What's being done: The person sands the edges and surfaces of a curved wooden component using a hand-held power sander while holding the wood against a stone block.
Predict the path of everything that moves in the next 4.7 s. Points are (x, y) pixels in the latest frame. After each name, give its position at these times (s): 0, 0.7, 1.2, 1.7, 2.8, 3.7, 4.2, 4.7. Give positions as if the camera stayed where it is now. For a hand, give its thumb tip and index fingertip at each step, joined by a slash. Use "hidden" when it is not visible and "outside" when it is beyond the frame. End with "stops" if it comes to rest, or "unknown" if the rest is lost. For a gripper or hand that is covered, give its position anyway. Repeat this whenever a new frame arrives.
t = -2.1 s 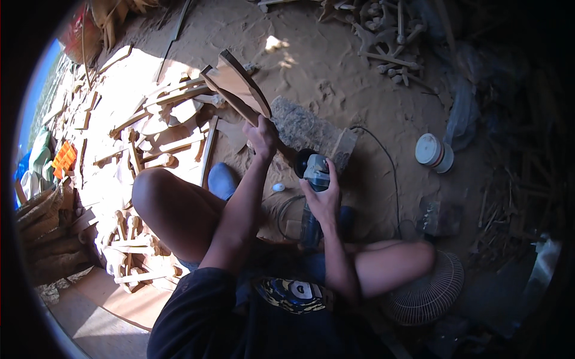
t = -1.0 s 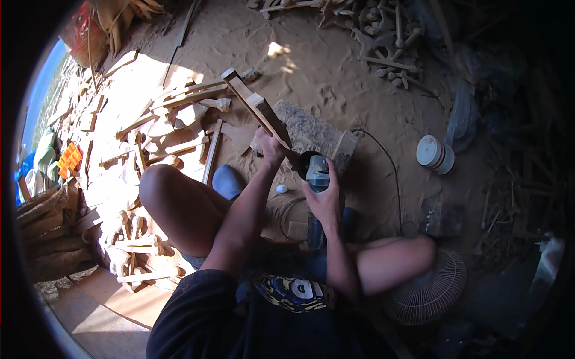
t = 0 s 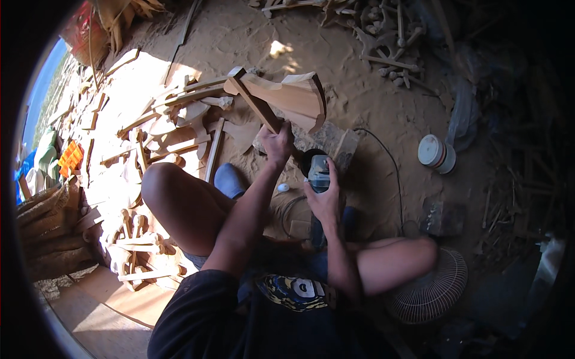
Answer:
carved wooden axe: (266, 109) (259, 107) (257, 107) (256, 109) (353, 167) (339, 159) (329, 160) (327, 157)
blue-grey hand-held power sander: (319, 184) (316, 187) (326, 181) (363, 189) (386, 175) (326, 174) (302, 178) (332, 175)
left hand: (287, 121)/(286, 127) (282, 121)/(281, 131) (280, 119)/(281, 129) (270, 125)/(270, 130) (300, 165)/(302, 143) (263, 156)/(270, 167) stops
right hand: (307, 184)/(328, 161) (305, 189)/(325, 165) (314, 178)/(337, 157) (356, 179)/(385, 166) (382, 166)/(400, 155) (314, 179)/(326, 145) (290, 185)/(297, 150) (322, 177)/(333, 149)

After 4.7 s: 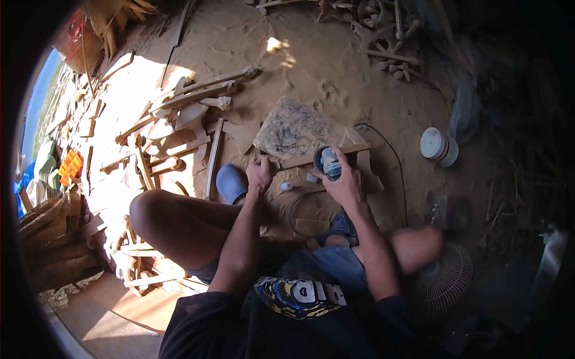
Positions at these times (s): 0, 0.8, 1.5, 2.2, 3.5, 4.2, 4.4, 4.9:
carved wooden axe: (329, 154) (321, 156) (318, 155) (314, 152) (333, 147) (324, 153) (327, 153) (328, 152)
blue-grey hand-held power sander: (335, 173) (337, 165) (335, 162) (345, 159) (443, 175) (302, 184) (302, 183) (314, 179)
left hand: (267, 157)/(268, 168) (260, 160)/(261, 168) (261, 158)/(263, 169) (258, 156)/(262, 169) (279, 178)/(286, 182) (263, 176)/(263, 186) (270, 177)/(269, 186) (262, 171)/(266, 183)
right hand: (325, 175)/(335, 146) (330, 170)/(339, 142) (325, 168)/(334, 140) (338, 163)/(349, 138) (445, 157)/(465, 153) (295, 192)/(294, 158) (297, 193)/(294, 161) (307, 187)/(307, 155)

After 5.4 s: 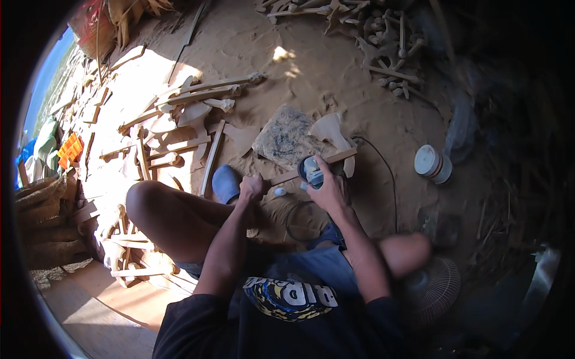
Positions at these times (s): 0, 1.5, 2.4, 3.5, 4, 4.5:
carved wooden axe: (325, 161) (318, 168) (331, 164) (326, 157) (329, 115) (297, 133)
blue-grey hand-held power sander: (319, 180) (357, 172) (397, 182) (432, 201) (432, 199) (418, 189)
left hand: (257, 173)/(258, 186) (262, 173)/(259, 184) (288, 179)/(280, 162) (321, 199)/(315, 189) (323, 101)/(337, 110) (265, 85)/(301, 112)
right hand: (311, 185)/(318, 154) (348, 170)/(364, 147) (390, 172)/(414, 156) (431, 191)/(457, 183) (429, 188)/(456, 178) (410, 184)/(437, 169)

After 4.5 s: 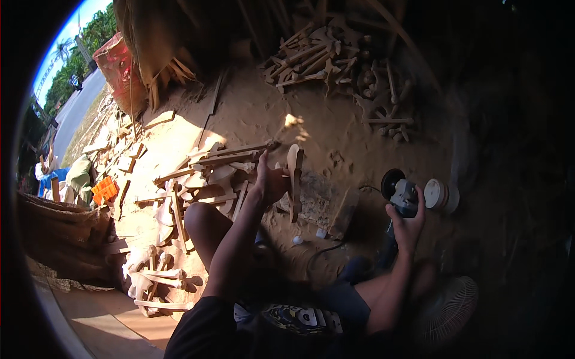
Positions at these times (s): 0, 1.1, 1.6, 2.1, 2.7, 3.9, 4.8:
carved wooden axe: (294, 182) (281, 173) (284, 173) (286, 173) (285, 172) (278, 182) (277, 187)
blue-grey hand-held power sander: (402, 208) (316, 216) (316, 218) (313, 207) (314, 214) (337, 217) (328, 208)
left hand: (265, 147)/(295, 166) (287, 175)/(286, 177) (289, 179)/(288, 179) (291, 177)/(289, 178) (289, 178)/(288, 183) (297, 170)/(298, 171) (303, 173)/(301, 176)
right hand: (392, 205)/(416, 186) (310, 221)/(318, 194) (307, 223)/(315, 196) (305, 213)/(313, 185) (307, 221)/(313, 192) (330, 222)/(341, 196) (318, 210)/(331, 185)

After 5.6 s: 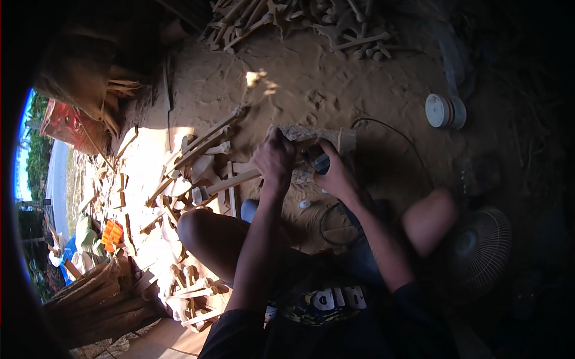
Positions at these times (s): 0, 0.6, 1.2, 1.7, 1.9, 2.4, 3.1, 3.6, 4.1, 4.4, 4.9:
carved wooden axe: (259, 169) (257, 168) (298, 173) (291, 179) (290, 181) (288, 178) (288, 179) (288, 180) (288, 181) (284, 178) (274, 151)
blue-grey hand-held power sander: (325, 167) (337, 162) (343, 157) (305, 167) (305, 167) (302, 161) (302, 166) (305, 172) (307, 180) (320, 173) (364, 157)
left hand: (281, 136)/(279, 140) (288, 130)/(268, 132) (288, 144)/(275, 139) (283, 163)/(281, 155) (281, 164)/(280, 157) (280, 166)/(277, 156) (281, 165)/(270, 152) (281, 166)/(280, 157) (277, 170)/(274, 155) (271, 158)/(262, 146) (242, 132)/(232, 141)
right hand: (318, 172)/(321, 140) (327, 168)/(335, 134) (332, 164)/(342, 129) (293, 177)/(302, 142) (299, 177)/(300, 143) (291, 172)/(297, 139) (292, 176)/(297, 141) (293, 182)/(300, 147) (299, 190)/(302, 157) (316, 184)/(317, 148) (353, 165)/(362, 130)

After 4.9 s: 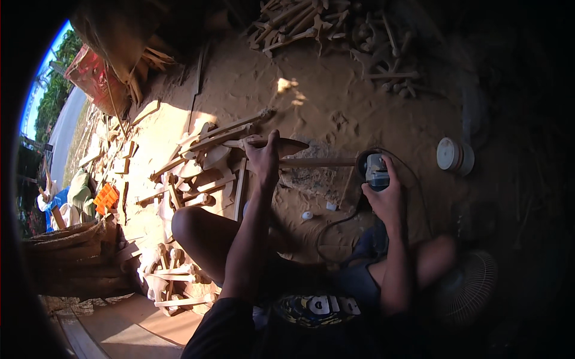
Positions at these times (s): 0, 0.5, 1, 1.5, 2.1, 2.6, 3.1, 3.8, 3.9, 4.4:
carved wooden axe: (298, 157) (297, 155) (299, 155) (301, 155) (304, 158) (299, 187) stops
blue-grey hand-held power sander: (378, 181) (315, 183) (306, 180) (318, 177) (369, 176) (325, 192) (315, 197) (321, 205) (322, 204) (317, 197)
left hand: (274, 132)/(262, 137) (284, 136)/(283, 141) (286, 136)/(284, 142) (285, 138)/(284, 144) (282, 141)/(281, 148) (277, 154)/(275, 157) (283, 164)/(281, 165) (286, 167)/(285, 168) stops
right hand: (367, 186)/(383, 157) (307, 191)/(313, 160) (299, 189)/(304, 155) (308, 186)/(318, 155) (358, 172)/(373, 149) (321, 202)/(322, 170) (310, 208)/(309, 173) (317, 215)/(313, 184) (319, 215)/(315, 185) (311, 208)/(311, 175)

